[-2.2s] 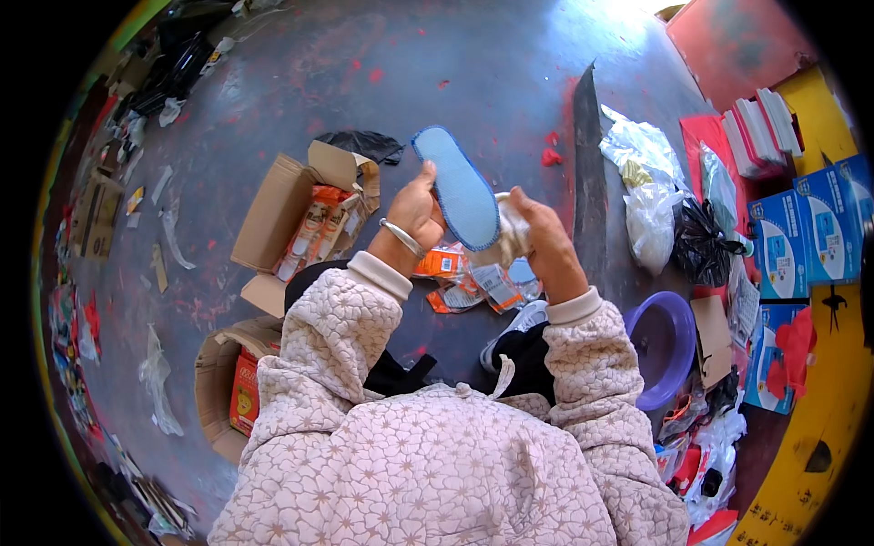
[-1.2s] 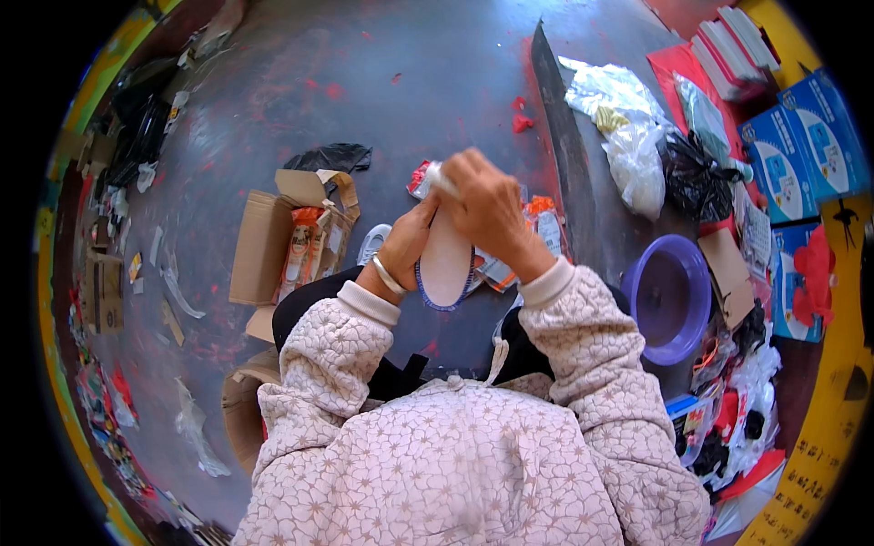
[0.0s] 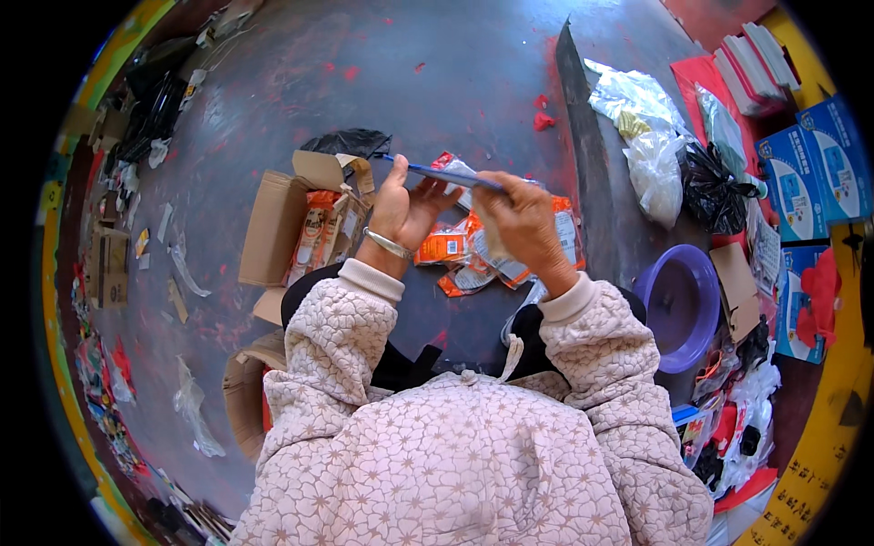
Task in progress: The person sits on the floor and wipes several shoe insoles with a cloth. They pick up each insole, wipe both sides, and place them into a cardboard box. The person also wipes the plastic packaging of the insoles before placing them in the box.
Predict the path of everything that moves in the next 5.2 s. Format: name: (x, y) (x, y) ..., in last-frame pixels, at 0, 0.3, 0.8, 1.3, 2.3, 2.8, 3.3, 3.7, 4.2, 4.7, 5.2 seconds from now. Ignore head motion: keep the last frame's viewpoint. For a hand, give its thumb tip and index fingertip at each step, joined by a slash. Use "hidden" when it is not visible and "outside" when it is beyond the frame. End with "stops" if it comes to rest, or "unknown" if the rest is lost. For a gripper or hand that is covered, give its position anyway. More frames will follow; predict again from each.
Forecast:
light blue insole with dark blue edging: (442, 173) (475, 200) (474, 249) (301, 170) (322, 228) stops
light blue insole with dark blue edging: (526, 239) (526, 239) (526, 239) (526, 239) (526, 239) (526, 239) (526, 239) (526, 239) (526, 239) (528, 236) (553, 195)
cream wiping cloth: (490, 229) (544, 231) (481, 174) (556, 182) (510, 204) (523, 204) (562, 221) hidden hidden hidden hidden
left hand: (395, 156)/(424, 161) (453, 189)/(440, 145) (490, 231)/(493, 221) (320, 134)/(344, 123) (324, 232)/(297, 220) (341, 256)/(332, 255) (292, 226)/(294, 235) (472, 291)/(477, 280) (475, 318)/(475, 306) (468, 328)/(467, 314) (474, 317)/(472, 302)
right hand: (478, 191)/(477, 182) (520, 176)/(515, 196) (479, 176)/(492, 169) (564, 135)/(555, 151) (501, 165)/(507, 174) (515, 164)/(519, 172) (560, 190)/(558, 197) (532, 235)/(532, 228) (531, 234)/(536, 226) (539, 239)/(547, 230) (581, 177)/(582, 176)

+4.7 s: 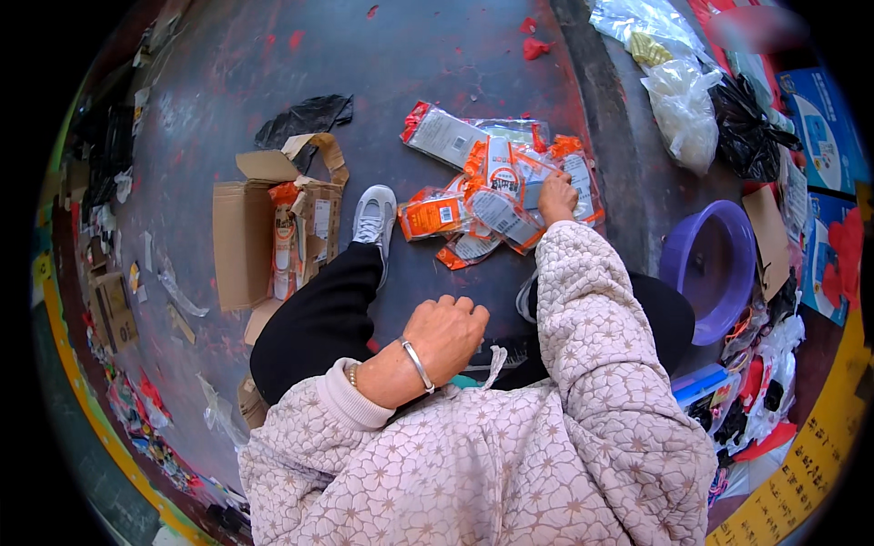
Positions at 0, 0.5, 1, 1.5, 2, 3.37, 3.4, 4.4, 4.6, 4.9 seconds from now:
light blue insole with dark blue edging: (537, 191) (566, 151) (652, 140) (669, 205) (418, 53) (379, 213) (384, 221) (456, 305) (465, 310) (404, 238)
cream wiping cloth: hidden hidden hidden hidden (528, 148) (565, 134) (555, 136) (600, 92) (476, 147) (525, 204)
left hand: (476, 340)/(473, 323) (481, 322)/(476, 304) (487, 289)/(484, 267) (482, 290)/(485, 268) (375, 121)/(399, 104) (368, 137)/(391, 99) (388, 148)/(400, 104) (458, 252)/(455, 155) (467, 241)/(463, 151) (415, 203)/(412, 131)
right hand: (550, 188)/(557, 176) (597, 119)/(598, 116) (667, 148)/(661, 142) (674, 165)/(670, 160) (529, 87)/(524, 80) (598, 89)/(568, 73) (601, 80)/(569, 62) (594, 61)/(588, 50) (468, 127)/(463, 110) (527, 127)/(484, 136)

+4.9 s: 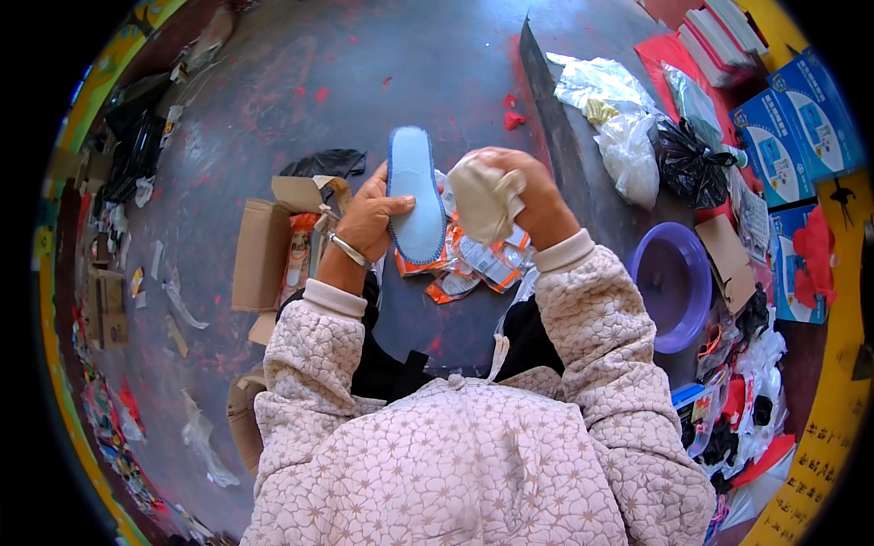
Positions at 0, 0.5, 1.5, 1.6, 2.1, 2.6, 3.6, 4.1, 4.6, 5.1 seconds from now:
light blue insole with dark blue edging: (415, 195) (433, 231) (391, 157) (371, 160) (380, 170) (418, 201) (420, 203) (439, 214) (436, 211) (430, 205)
cream wiping cloth: (485, 198) (452, 188) (427, 177) (431, 171) (390, 179) (525, 140) (400, 163) (441, 134) (455, 129) (482, 189)
left hand: (418, 201)/(419, 162) (427, 175)/(448, 169) (409, 173)/(393, 148) (397, 172)/(380, 148) (403, 177)/(388, 153) (392, 163)/(429, 166) (368, 165)/(421, 155) (425, 185)/(445, 175) (439, 199)/(444, 182) (427, 191)/(434, 181)
right hand: (484, 150)/(462, 160) (486, 156)/(454, 139) (484, 170)/(478, 164) (537, 125)/(533, 122) (420, 184)/(426, 182) (541, 106)/(528, 103) (421, 196)/(410, 180) (457, 146)/(455, 138) (472, 140)/(467, 138) (479, 135)/(467, 147)

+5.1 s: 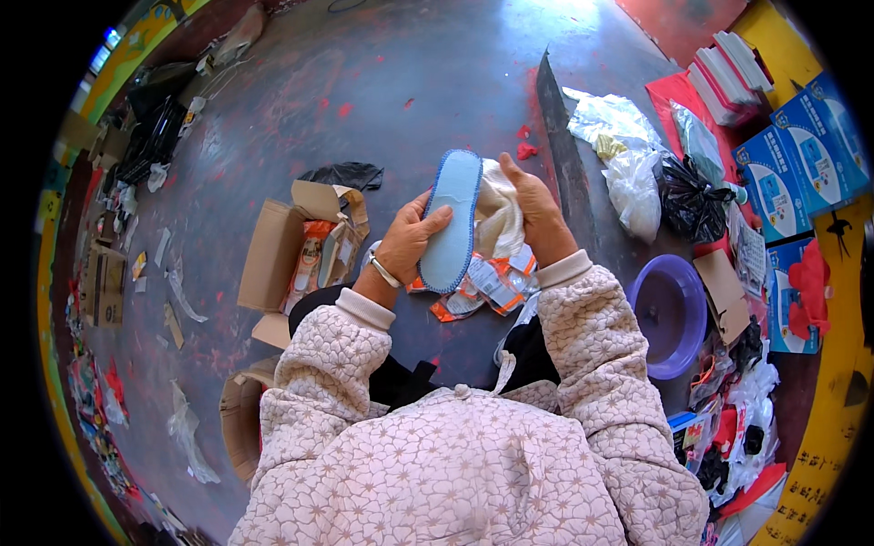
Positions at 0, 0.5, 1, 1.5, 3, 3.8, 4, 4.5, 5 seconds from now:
light blue insole with dark blue edging: (451, 221) (464, 235) (447, 235) (449, 244) (438, 224) (418, 195) (427, 190) (404, 206) (328, 245)
cream wiping cloth: (498, 212) (486, 218) (500, 169) (553, 155) (433, 191) (447, 279) (443, 266) (434, 233) (484, 188)
left hand: (450, 208)/(456, 200) (465, 208)/(478, 200) (439, 201)/(474, 200) (450, 219)/(488, 209) (421, 193)/(443, 185) (388, 174)/(411, 159) (398, 174)/(420, 170) (388, 174)/(411, 177) (482, 241)/(494, 237)
right hand: (500, 161)/(488, 171) (476, 174)/(472, 190) (502, 160)/(498, 161) (557, 135)/(557, 138) (441, 208)/(444, 199) (439, 228)/(439, 224) (451, 228)/(461, 225) (427, 265)/(438, 255) (486, 175)/(498, 182)

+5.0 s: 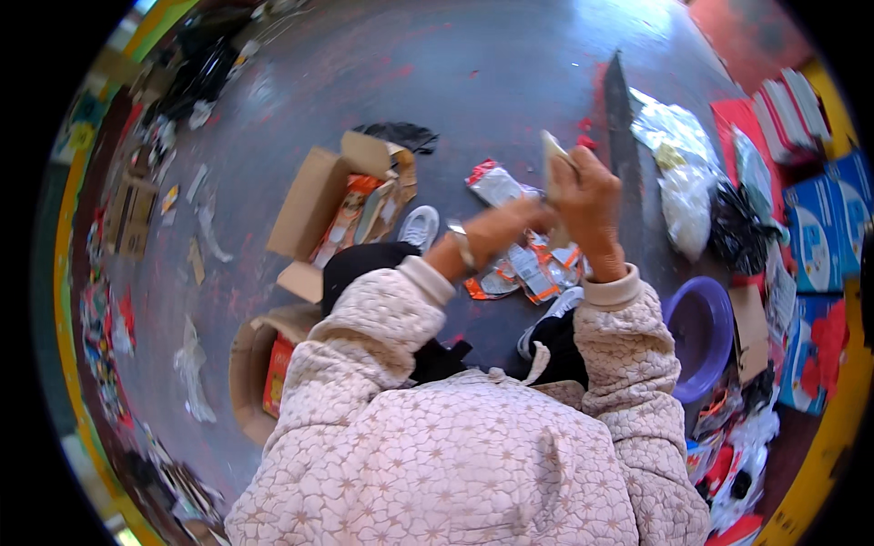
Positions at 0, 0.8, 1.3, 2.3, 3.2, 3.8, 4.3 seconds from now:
light blue insole with dark blue edging: (379, 199) (291, 234) (354, 209) stops
cream wiping cloth: (554, 171) (566, 202) (556, 198) (549, 193) (519, 243) (526, 258) (560, 228)
left hand: (542, 224)/(553, 222) (287, 227)/(286, 222) (354, 247)/(355, 243) (359, 235)/(346, 207) (525, 216)/(531, 191) (485, 258)/(499, 226) (491, 281)/(508, 250)
right hand: (559, 157)/(569, 168) (575, 160)/(576, 174) (559, 161)/(562, 173) (554, 161)/(560, 171) (532, 207)/(537, 207) (540, 232)/(544, 235) (567, 204)/(565, 199)

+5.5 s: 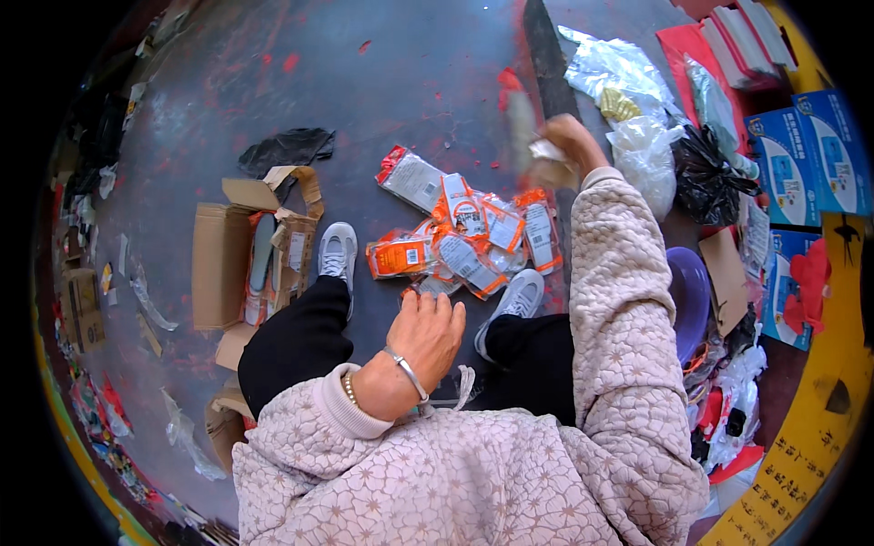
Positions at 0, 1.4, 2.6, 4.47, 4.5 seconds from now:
cream wiping cloth: (550, 165) (508, 188) (450, 303) (532, 245) (532, 245)
green dotted insoles in clear plastic packet: (520, 126) (385, 224) (317, 185) stops
left hand: (444, 338)/(452, 307) (371, 225)/(393, 188) (278, 194)/(297, 162) (261, 189)/(274, 156) (258, 190)/(270, 156)
right hand: (539, 138)/(540, 139) (539, 109)/(517, 116) (425, 283)/(422, 274) (498, 199)/(516, 195) (500, 200)/(516, 191)

